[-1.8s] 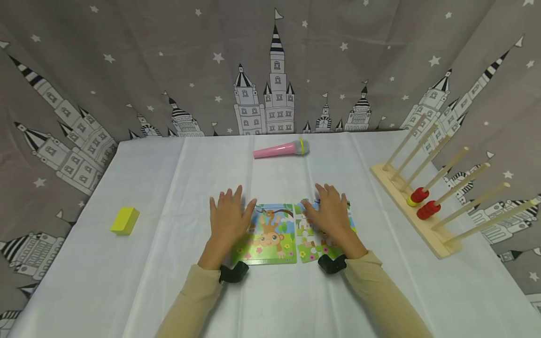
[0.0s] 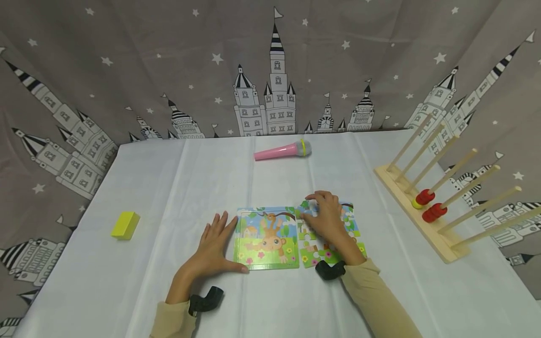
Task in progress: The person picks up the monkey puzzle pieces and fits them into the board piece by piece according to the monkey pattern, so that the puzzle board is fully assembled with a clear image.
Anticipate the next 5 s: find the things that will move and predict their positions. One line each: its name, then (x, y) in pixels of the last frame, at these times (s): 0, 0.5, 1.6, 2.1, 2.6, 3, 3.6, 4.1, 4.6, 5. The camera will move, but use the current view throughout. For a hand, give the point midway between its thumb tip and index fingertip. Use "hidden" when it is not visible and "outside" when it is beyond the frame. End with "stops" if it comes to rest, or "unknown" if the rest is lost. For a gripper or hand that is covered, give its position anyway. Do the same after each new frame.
blue corner puzzle piece with green leaves: (308, 207) (305, 207) (285, 210) (258, 213) (253, 217) (252, 218) stops
right hand: (293, 206) (290, 207) (270, 209) (243, 212) (239, 216) (238, 217) (236, 228) (234, 236) (233, 236) (240, 227)

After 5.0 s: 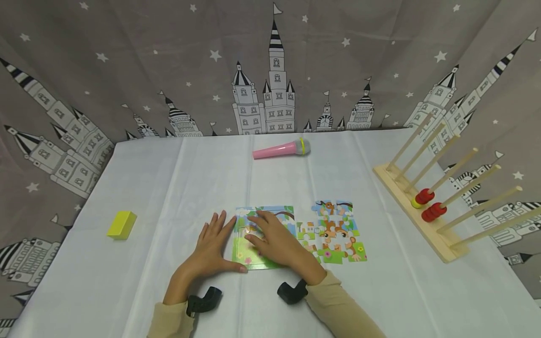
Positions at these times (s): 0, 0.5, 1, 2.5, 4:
blue edge puzzle piece with monkey feet: (324, 207) (323, 208) (323, 208) (322, 207) (282, 214)
right hand: (238, 226) (287, 203) (320, 197) (312, 202) (274, 213)

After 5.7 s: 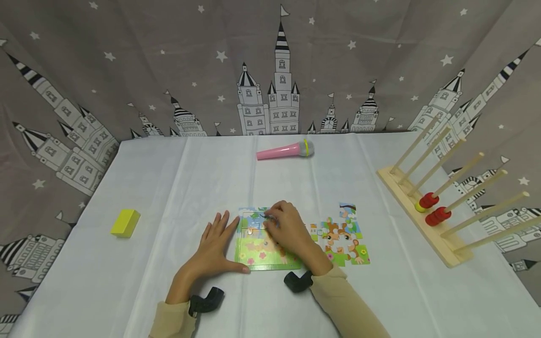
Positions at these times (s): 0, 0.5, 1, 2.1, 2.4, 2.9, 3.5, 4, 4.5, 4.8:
right hand: (254, 219) (241, 235) (239, 237) (246, 228) (263, 216) (314, 200) (341, 202) (337, 207) stops

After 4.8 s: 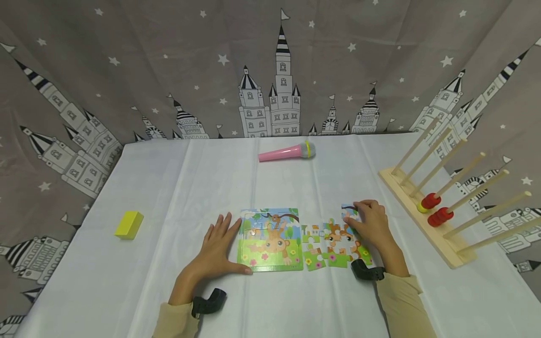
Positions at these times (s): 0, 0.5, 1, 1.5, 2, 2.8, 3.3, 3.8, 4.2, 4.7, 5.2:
blue corner puzzle piece with brown branch: (350, 211) (351, 211) (350, 210) (350, 211) (346, 212) (311, 215) (289, 219) stops
right hand: (339, 210) (340, 211) (339, 210) (333, 211) (329, 212) (294, 216) (274, 217) stops

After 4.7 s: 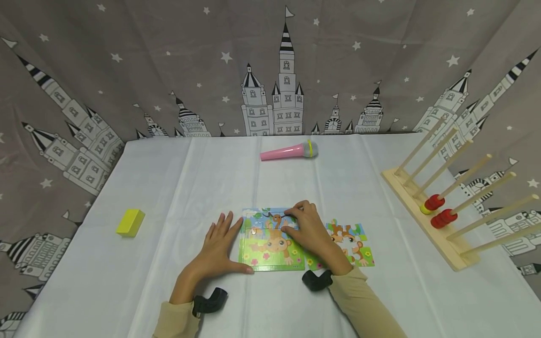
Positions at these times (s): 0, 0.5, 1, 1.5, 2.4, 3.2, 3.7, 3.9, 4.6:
right hand: (273, 220) (273, 219) (274, 218) (287, 216) (307, 222) (305, 232) stops

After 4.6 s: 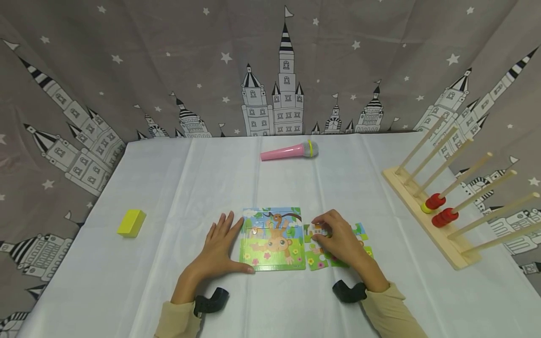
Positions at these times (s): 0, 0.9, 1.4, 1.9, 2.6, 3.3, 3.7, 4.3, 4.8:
green edge puzzle piece: (314, 232) (314, 233) (314, 228) (286, 225) (255, 237) stops
right hand: (302, 230) (301, 234) (302, 226) (277, 222) (244, 232) (245, 232) (246, 236) (238, 258) (239, 258)

